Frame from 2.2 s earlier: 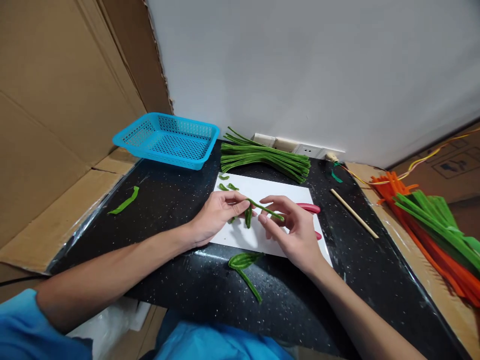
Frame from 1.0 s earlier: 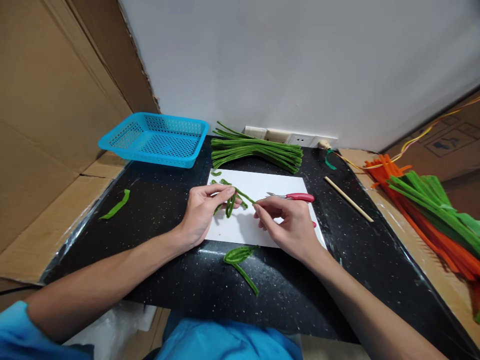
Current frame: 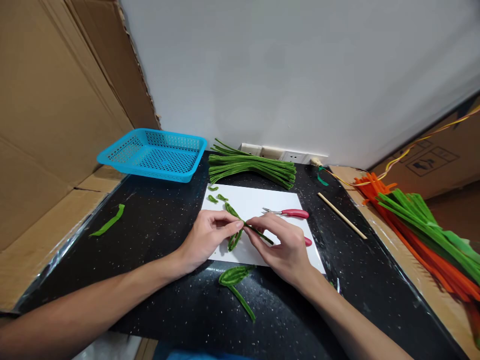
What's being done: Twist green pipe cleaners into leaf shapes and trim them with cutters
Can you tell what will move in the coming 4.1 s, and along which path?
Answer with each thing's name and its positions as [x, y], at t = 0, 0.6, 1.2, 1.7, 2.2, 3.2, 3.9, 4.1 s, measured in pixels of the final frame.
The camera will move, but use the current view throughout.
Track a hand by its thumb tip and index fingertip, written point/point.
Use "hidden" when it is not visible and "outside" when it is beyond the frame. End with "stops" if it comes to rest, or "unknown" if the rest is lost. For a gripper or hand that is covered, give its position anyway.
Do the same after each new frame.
green pipe cleaner leaf with loose ends: [239, 229] [230, 217] [232, 223] [239, 218] [238, 217] [244, 222] [242, 225] [242, 220]
left hand: [248, 224]/[246, 234] [239, 209]/[236, 218] [242, 215]/[240, 225] [242, 215]/[240, 224] [243, 213]/[236, 212] [248, 226]/[244, 225] [241, 221]/[243, 222] [243, 220]/[240, 221]
right hand: [251, 228]/[245, 230] [256, 227]/[250, 219] [252, 232]/[243, 235] [239, 231]/[239, 224] [240, 230]/[241, 231] [246, 220]/[246, 227] [246, 228]/[246, 232] [249, 223]/[249, 232]

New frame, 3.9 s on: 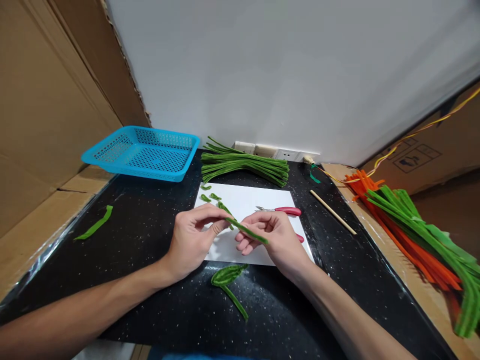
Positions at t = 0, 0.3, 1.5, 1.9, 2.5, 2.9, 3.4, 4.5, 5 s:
green pipe cleaner leaf with loose ends: [234, 224] [234, 219] [231, 216] [230, 215] [232, 219] [234, 232] [233, 233] [223, 245] [228, 226]
left hand: [233, 221]/[235, 222] [235, 219]/[232, 220] [238, 220]/[230, 213] [235, 216]/[227, 213] [235, 214]/[233, 213] [241, 223]/[239, 231] [243, 228]/[242, 238] [240, 225]/[231, 241] [236, 210]/[233, 221]
right hand: [238, 227]/[238, 231] [241, 222]/[241, 231] [237, 224]/[238, 234] [238, 225]/[243, 237] [249, 214]/[251, 199] [244, 226]/[250, 200] [237, 225]/[239, 232] [241, 253]/[221, 255] [242, 239]/[228, 229]

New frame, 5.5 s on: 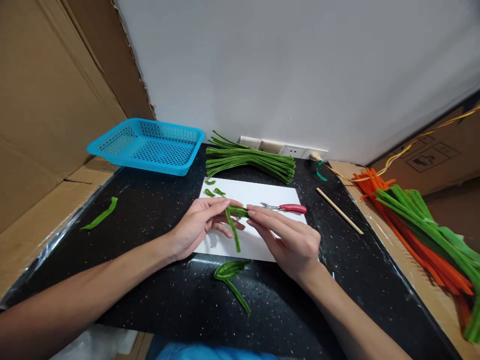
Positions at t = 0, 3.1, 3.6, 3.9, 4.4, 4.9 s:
green pipe cleaner leaf with loose ends: [234, 213] [232, 206] [224, 200] [218, 197] [220, 200] [224, 207]
left hand: [236, 200]/[243, 206] [230, 211]/[226, 213] [232, 193]/[222, 196] [225, 186]/[214, 190] [227, 191]/[217, 195] [232, 203]/[226, 196]

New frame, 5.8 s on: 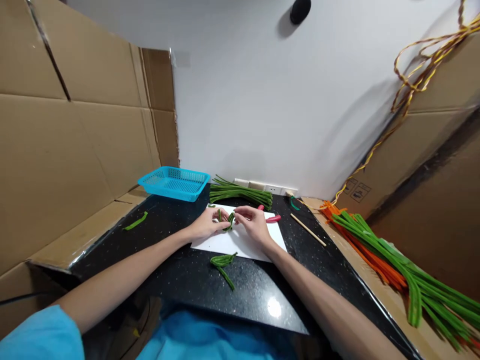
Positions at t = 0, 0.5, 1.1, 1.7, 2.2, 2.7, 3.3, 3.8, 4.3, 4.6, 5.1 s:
finished green pipe cleaner leaf: [222, 260] [222, 260] [220, 262] [233, 231] [237, 233] [237, 234] [236, 234] [237, 234] [237, 234] [237, 234] [237, 239]
left hand: [233, 224]/[228, 222] [234, 221]/[229, 222] [225, 214]/[222, 212] [233, 230]/[221, 217] [227, 218]/[227, 213] [234, 218]/[228, 219] [234, 218]/[227, 216] [226, 214]/[220, 211] stops
right hand: [233, 212]/[233, 211] [232, 216]/[234, 214] [226, 263]/[224, 259] [233, 222]/[234, 215] [237, 221]/[235, 220] [235, 214]/[236, 217] [237, 212]/[240, 220] [245, 216]/[245, 221] [242, 217]/[242, 222] [239, 221]/[240, 224] [235, 232]/[239, 232]

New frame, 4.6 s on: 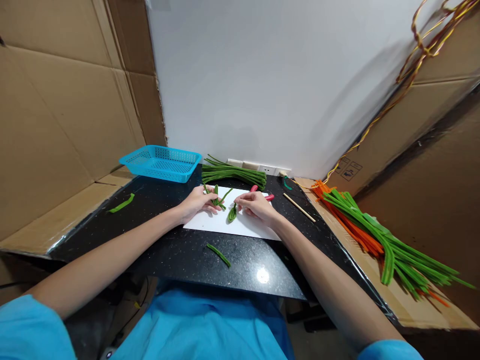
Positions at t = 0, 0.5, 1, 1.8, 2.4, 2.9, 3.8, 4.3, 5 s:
finished green pipe cleaner leaf: [232, 214] [231, 218] [229, 219] [229, 220] [228, 221] [228, 221] [238, 235] [232, 220] [231, 210]
left hand: [220, 195]/[214, 193] [220, 197]/[215, 193] [221, 196]/[215, 193] [224, 193]/[216, 194] [221, 192]/[216, 193] [220, 193]/[215, 193] [220, 198]/[214, 194] [222, 209]/[229, 202] [232, 206]/[228, 209]
right hand: [233, 200]/[235, 204] [230, 211]/[233, 211] [229, 211]/[230, 210] [229, 213]/[231, 212] [237, 191]/[236, 203] [235, 206]/[236, 208] [241, 222]/[239, 223] [239, 210]/[239, 210] [229, 206]/[231, 205]

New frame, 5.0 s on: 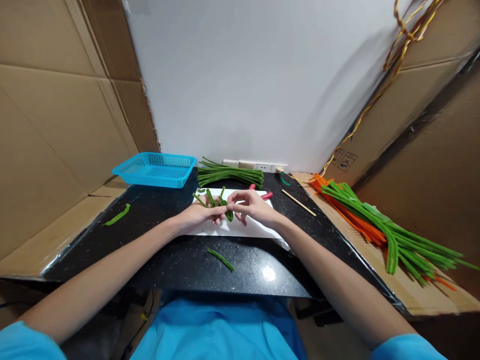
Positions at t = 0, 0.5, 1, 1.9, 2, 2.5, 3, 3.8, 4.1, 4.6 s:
green pipe cleaner leaf with loose ends: [213, 202] [212, 199] [212, 200] [207, 191] [207, 192] [203, 190] [205, 191] [202, 193] [203, 193] [217, 205]
finished green pipe cleaner leaf: [229, 213] [230, 209] [229, 211] [222, 200] [223, 200] [221, 201] [223, 200] [225, 201] [224, 211] [235, 217]
left hand: [230, 209]/[226, 211] [230, 206]/[228, 212] [228, 207]/[224, 210] [221, 192]/[224, 193] [221, 191]/[223, 192] [218, 188]/[220, 189] [218, 189]/[221, 192] [216, 187]/[211, 187] [213, 184]/[207, 191] [231, 205]/[226, 207]
right hand: [226, 209]/[229, 207] [227, 205]/[228, 203] [226, 204]/[229, 205] [228, 209]/[229, 200] [228, 209]/[230, 205] [228, 211]/[227, 207] [230, 211]/[228, 207] [234, 205]/[229, 199] [235, 211]/[231, 206] [226, 194]/[227, 201]

